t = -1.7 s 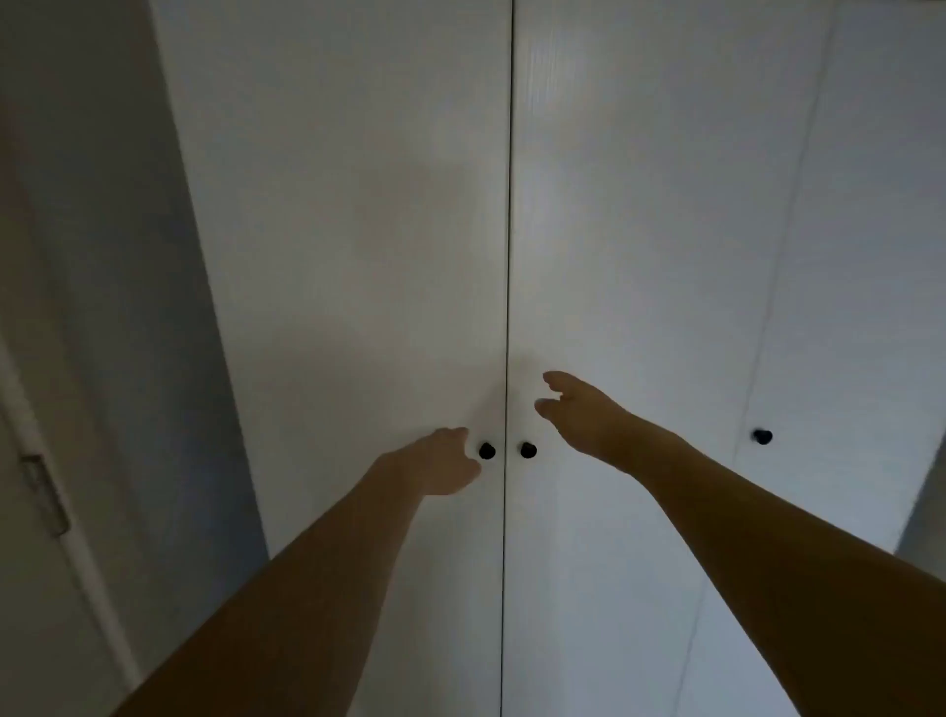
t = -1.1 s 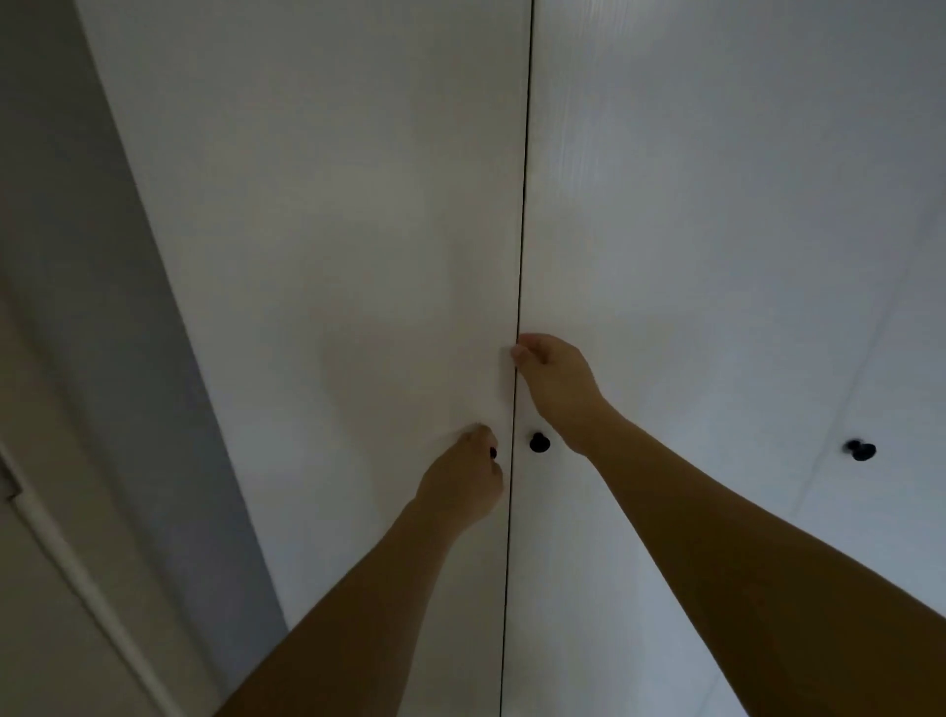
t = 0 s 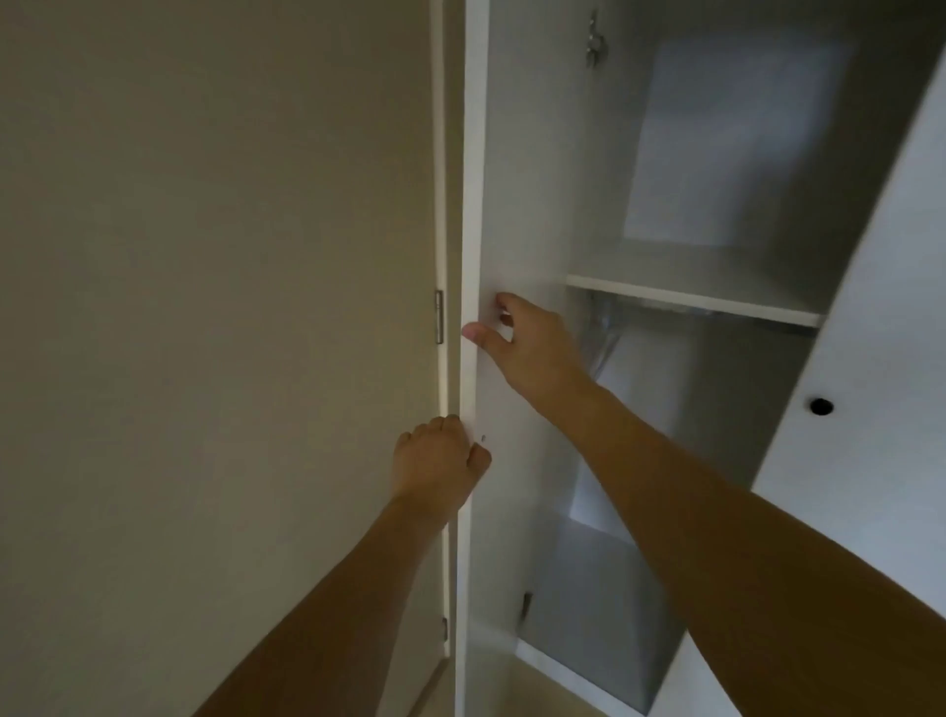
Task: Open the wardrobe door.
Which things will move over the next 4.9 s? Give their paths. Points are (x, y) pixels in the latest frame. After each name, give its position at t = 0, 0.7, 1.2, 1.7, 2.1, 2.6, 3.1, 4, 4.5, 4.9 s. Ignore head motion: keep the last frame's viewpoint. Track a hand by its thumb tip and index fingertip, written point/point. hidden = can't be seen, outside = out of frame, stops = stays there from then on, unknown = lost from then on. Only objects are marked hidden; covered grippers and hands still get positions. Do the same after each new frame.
white wardrobe door with black knob: (517, 355) (475, 327) (478, 313) stops
white wardrobe door with black knob: (872, 429) (872, 429) (872, 429) outside outside outside outside outside stops
left hand: (475, 438)/(456, 446) (538, 372)/(520, 322) (777, 372)/(759, 352) (804, 371)/(794, 389) (911, 466)/(888, 480) outside outside unknown
right hand: (464, 320)/(491, 303) (631, 286)/(640, 264) (843, 291)/(826, 246) (840, 294)/(836, 277) outside outside unknown

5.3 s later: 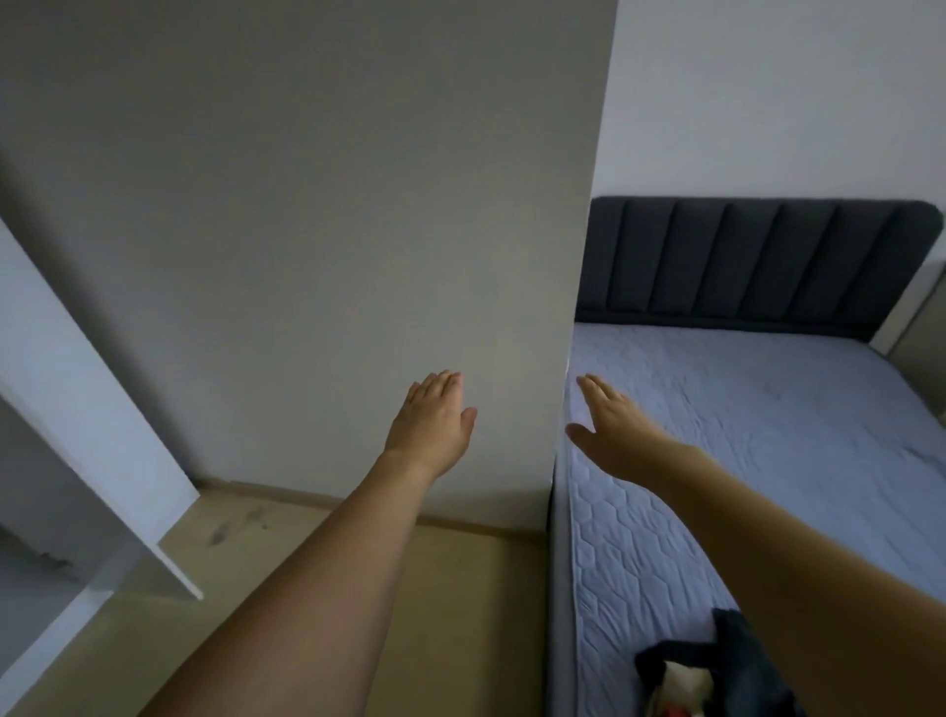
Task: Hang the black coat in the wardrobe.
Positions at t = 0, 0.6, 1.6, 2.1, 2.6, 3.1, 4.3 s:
black coat: (751, 673) (751, 673) outside outside outside outside outside
left hand: (471, 403)/(456, 368) (731, 543)/(701, 507) outside outside outside outside outside
right hand: (565, 420)/(580, 368) (890, 565)/(894, 524) outside outside outside outside (139, 505)/(123, 496)

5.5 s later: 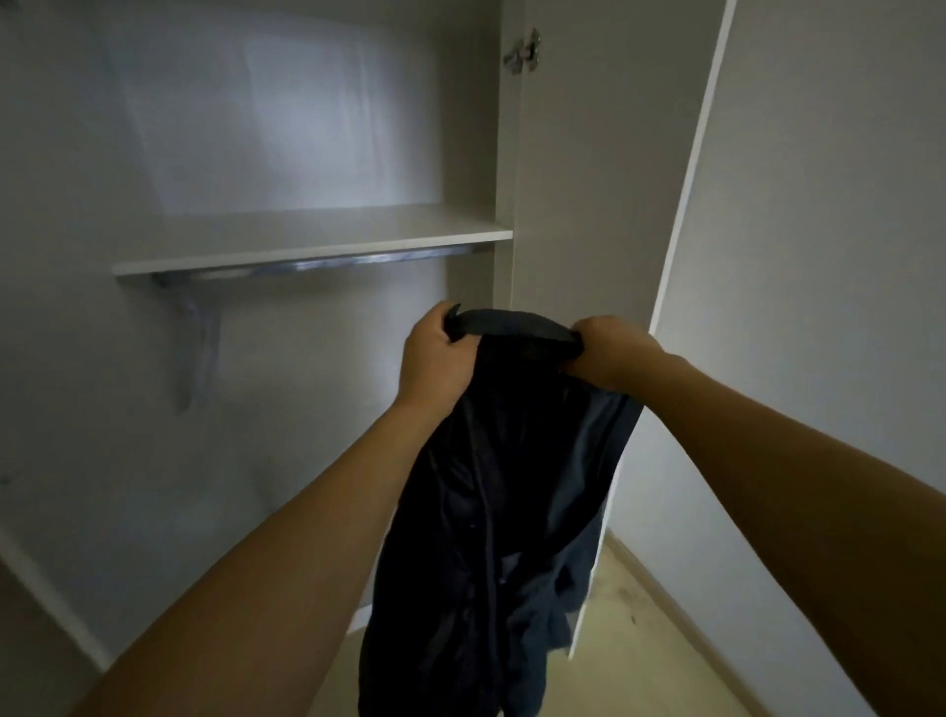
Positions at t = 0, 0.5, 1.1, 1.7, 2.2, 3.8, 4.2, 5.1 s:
black coat: (495, 510) (408, 398) (372, 355) (393, 340) (402, 349) (331, 364) (328, 367) (413, 398)
white wire hanger: hidden hidden hidden hidden hidden (204, 353) (200, 347) (345, 333)
left hand: (475, 325)/(471, 337) (357, 313)/(353, 325) (351, 306)/(344, 311) (348, 276)/(338, 284) (385, 287)/(380, 291) (194, 358)/(191, 358) (200, 343)/(200, 350) (320, 323)/(323, 336)
right hand: (553, 362)/(570, 357) (468, 267)/(480, 262) (428, 253)/(426, 251) (422, 257)/(421, 243) (453, 259)/(457, 258) (324, 319)/(330, 322) (334, 312)/(336, 311) (401, 313)/(401, 319)

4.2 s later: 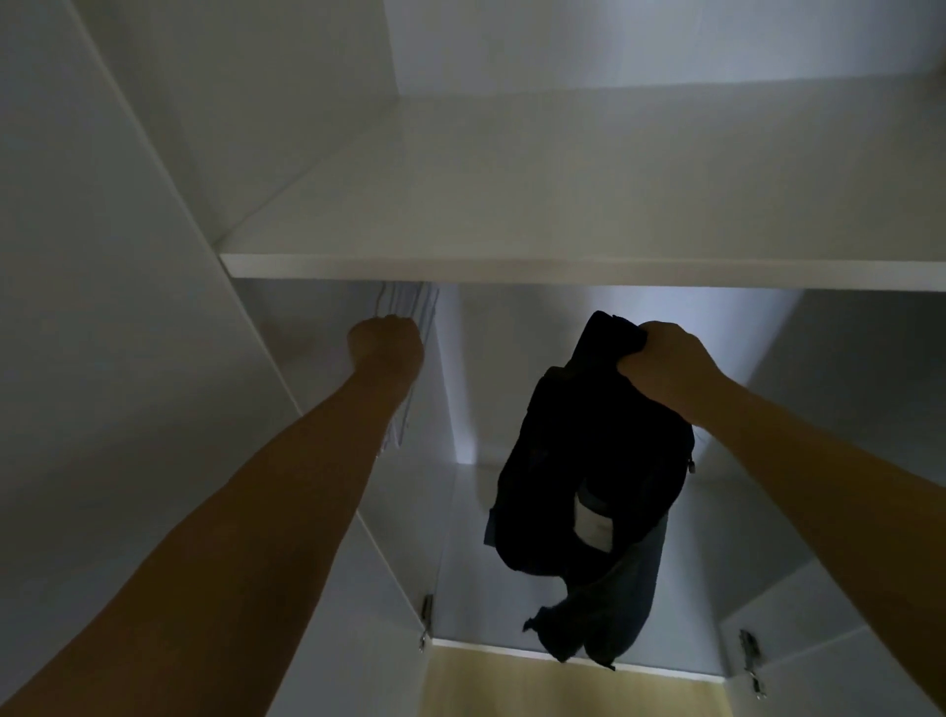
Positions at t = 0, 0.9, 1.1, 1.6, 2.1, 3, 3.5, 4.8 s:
black coat: (591, 480) (759, 615) (795, 629) (939, 710) outside outside outside outside
white wire hanger: (396, 355) (745, 677) outside (895, 597) outside outside outside outside
left hand: (396, 351)/(397, 360) (674, 628)/(669, 678) (831, 675)/outside (819, 583)/(808, 625) (784, 694)/(715, 626) outside outside outside
right hand: (631, 357)/(642, 363) (798, 407)/(793, 421) (821, 423)/(812, 414) (926, 453)/outside outside outside outside outside

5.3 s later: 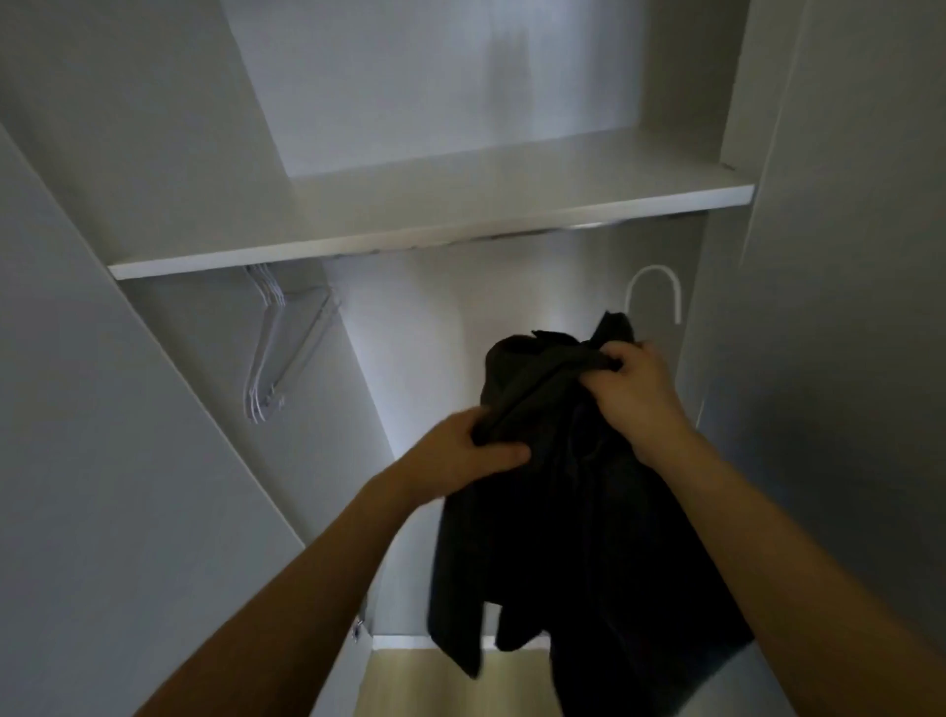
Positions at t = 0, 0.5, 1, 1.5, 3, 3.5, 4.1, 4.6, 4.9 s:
black coat: (584, 517) (600, 511) (547, 522) (570, 527) (584, 537) (586, 548) (567, 553) (582, 538) (574, 538)
white wire hanger: (628, 347) (709, 361) (609, 372) (622, 382) (602, 397) (626, 401) (653, 441) (602, 410) (606, 410)
left hand: (533, 457)/(525, 428) (453, 424)/(469, 416) (501, 373)/(516, 360) (508, 419)/(508, 393) (493, 416)/(486, 402) (478, 425)/(501, 405) (505, 376)/(498, 380) (505, 392)/(520, 368) (467, 413)/(496, 392)
right hand: (579, 364)/(582, 381) (638, 381)/(638, 348) (553, 432)/(574, 428) (583, 393)/(603, 393) (582, 432)/(582, 414) (596, 434)/(595, 419) (589, 440)/(587, 430) (580, 429)/(595, 442) (607, 432)/(580, 394)

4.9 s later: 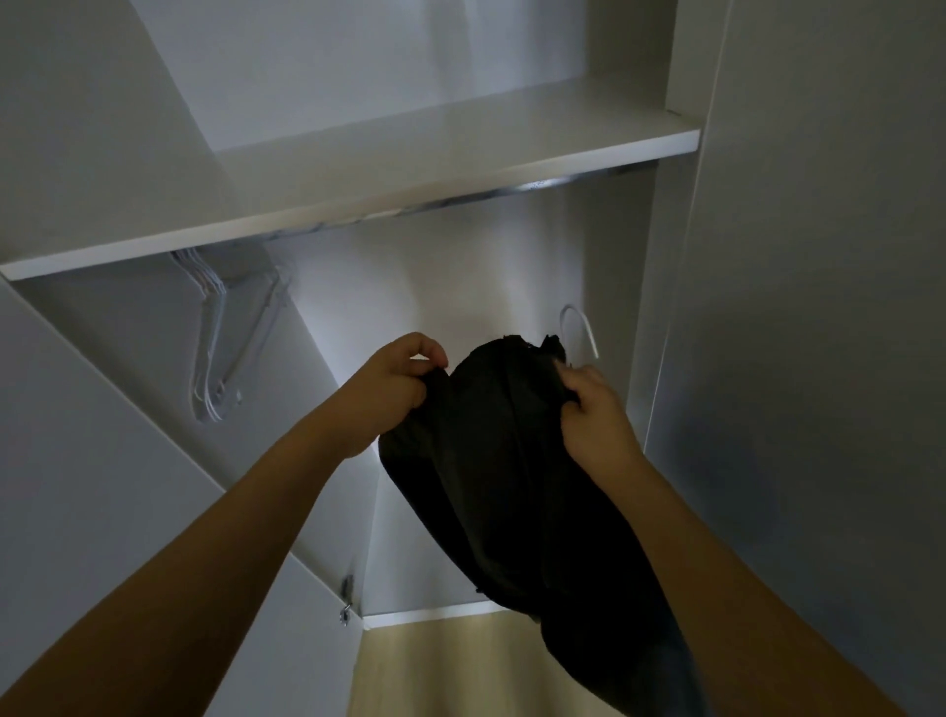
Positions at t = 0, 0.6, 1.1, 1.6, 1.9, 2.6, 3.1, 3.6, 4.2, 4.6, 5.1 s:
black coat: (540, 510) (578, 541) (573, 519) (584, 532) (592, 539) (607, 554) (618, 585) (622, 580) (624, 561) (621, 538) (612, 552)
white wire hanger: (565, 377) (581, 376) (591, 372) (578, 380) (582, 386) (594, 400) (589, 409) (587, 413) (590, 403) (590, 395) (583, 399)
left hand: (421, 394)/(449, 369) (468, 443)/(483, 431) (508, 372)/(499, 388) (512, 376)/(510, 363) (510, 410)/(517, 382) (520, 398)/(523, 395) (563, 413)/(576, 409) (562, 423)/(578, 417) (554, 415)/(558, 419) (551, 415)/(566, 401) (536, 429)/(560, 410)
right hand: (567, 399)/(538, 363) (579, 363)/(569, 377) (582, 363)/(568, 369) (567, 383)/(568, 396) (572, 388)/(571, 400) (574, 410)/(573, 412) (568, 439)/(573, 440) (571, 436)/(576, 441) (576, 416)/(582, 421) (577, 407)/(576, 415) (570, 411)/(574, 416)

